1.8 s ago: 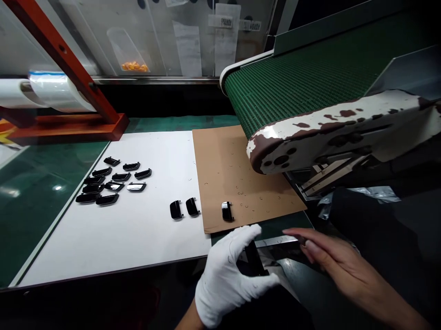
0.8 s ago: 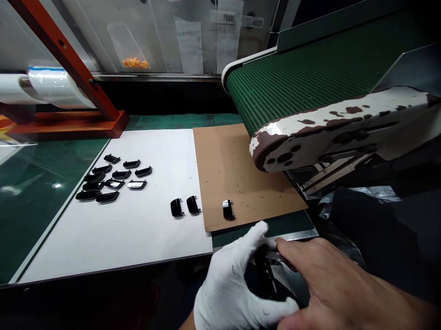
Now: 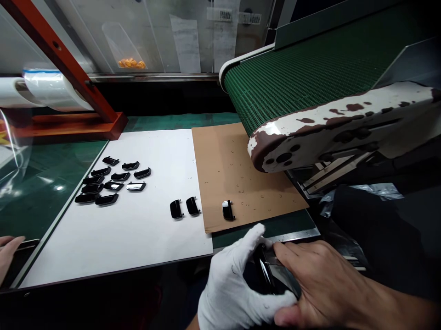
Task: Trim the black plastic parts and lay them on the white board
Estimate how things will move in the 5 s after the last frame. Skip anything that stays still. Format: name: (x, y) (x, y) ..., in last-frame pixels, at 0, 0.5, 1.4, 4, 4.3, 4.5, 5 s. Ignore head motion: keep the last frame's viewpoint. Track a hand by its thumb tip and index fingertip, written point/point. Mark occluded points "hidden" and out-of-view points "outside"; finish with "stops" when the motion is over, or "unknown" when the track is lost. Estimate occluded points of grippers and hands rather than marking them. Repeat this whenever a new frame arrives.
glossy black plastic part: (263, 270) (262, 267) (262, 271) (152, 217) stops
glossy black plastic part: (228, 210) (228, 210) (228, 210) (229, 212) (228, 216) (240, 231) (249, 243)
utility knife with pale handle: (277, 263) (277, 267) (276, 266) hidden (295, 267) (288, 256) (281, 253)
left hand: (298, 303)/(265, 226) (292, 296)/(261, 225) (299, 310)/(263, 222) (235, 227)/(236, 192) (232, 229)/(235, 194) (249, 245)/(239, 198) (262, 257)/(250, 215)
right hand: (283, 327)/(278, 270) (280, 316)/(279, 273) outside/(282, 276) unknown

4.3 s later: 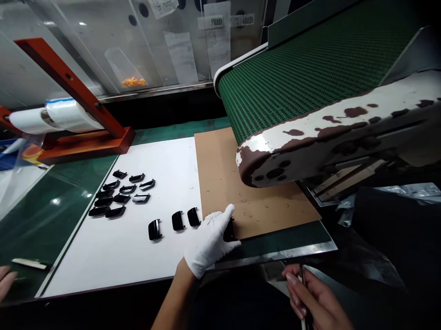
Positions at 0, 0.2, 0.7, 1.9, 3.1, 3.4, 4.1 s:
glossy black plastic part: (229, 229) (238, 250) (245, 267) (244, 301) (247, 301) (248, 298) (248, 286)
utility knife with pale handle: (302, 293) (293, 282) (284, 280) (276, 283) (272, 293) stops
left hand: (234, 244)/(235, 206) (249, 266)/(233, 216) (261, 282)/(245, 236) outside/(253, 247) outside/(257, 251) (282, 325)/(255, 249) (282, 320)/(245, 236)
right hand: (286, 272)/(282, 276) (267, 277)/(264, 272) (260, 273)/(261, 285) outside/(269, 282) outside/(264, 281) outside/(270, 292) outside/(273, 296)

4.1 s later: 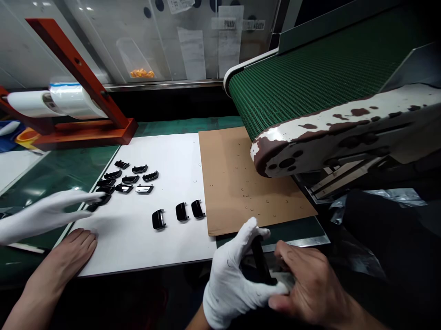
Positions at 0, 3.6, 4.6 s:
glossy black plastic part: (260, 259) (175, 237) (175, 237)
glossy black plastic part: hidden (236, 306) (264, 245)
glossy black plastic part: hidden (261, 283) (305, 241)
utility knife with pale handle: (281, 269) (310, 241) (286, 286)
left hand: (287, 291)/(254, 219) (260, 290)/(258, 285) (247, 267)/(234, 222)
right hand: (280, 311)/(278, 272) (295, 233)/(294, 239) (290, 243)/(285, 243)

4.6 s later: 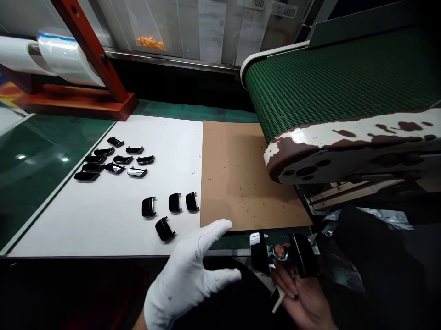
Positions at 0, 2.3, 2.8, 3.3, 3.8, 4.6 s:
glossy black plastic part: (259, 252) (290, 316) (266, 298) (243, 270) (231, 207) (231, 207)
glossy black plastic part: (304, 255) hidden (310, 299) (291, 279) (273, 260) (257, 266)
utility knife with pale handle: (278, 299) hidden (328, 289) (322, 281) (317, 273) (294, 265)
black plastic runner: (280, 253) hidden (284, 292) (288, 283) (293, 274) (277, 264)
left hand: (241, 276)/(233, 225) outside/(309, 286) outside/(294, 291) (253, 288)/(260, 258) (231, 226)/(230, 195) (276, 293)/(271, 231)

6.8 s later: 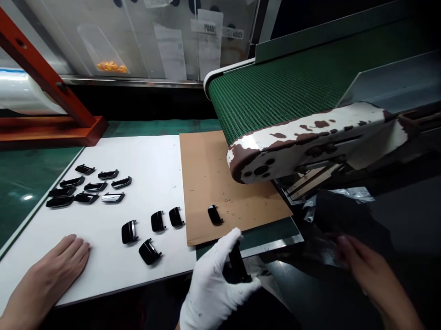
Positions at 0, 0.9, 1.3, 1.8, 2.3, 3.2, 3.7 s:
glossy black plastic part: (237, 263) (240, 293) (239, 290) (236, 283) (235, 276) (240, 291) (238, 291)
utility knife with pale handle: hidden (262, 272) (259, 274) (259, 282) (259, 286) (258, 275) (258, 279)
left hand: (258, 280)/(239, 230) (277, 319)/(247, 235) (276, 318)/(247, 236) (266, 313)/(240, 238) (265, 305)/(237, 235) (273, 323)/(250, 240) (269, 315)/(244, 239)

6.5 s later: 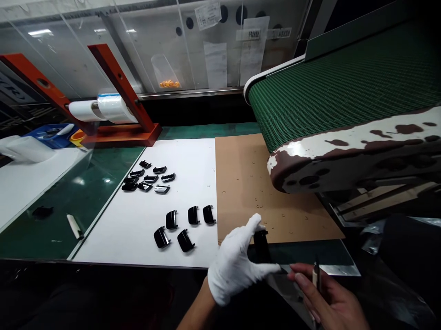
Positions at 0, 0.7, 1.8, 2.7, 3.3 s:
glossy black plastic part: (261, 246) (262, 268) (267, 280) (277, 288) (270, 283)
utility knife with pale handle: hidden (307, 297) (301, 278) (293, 282) (289, 289)
left hand: (274, 267)/(257, 212) (289, 320)/(255, 232) (282, 308)/(262, 242) (139, 241)/(142, 234) (143, 240)/(148, 227)

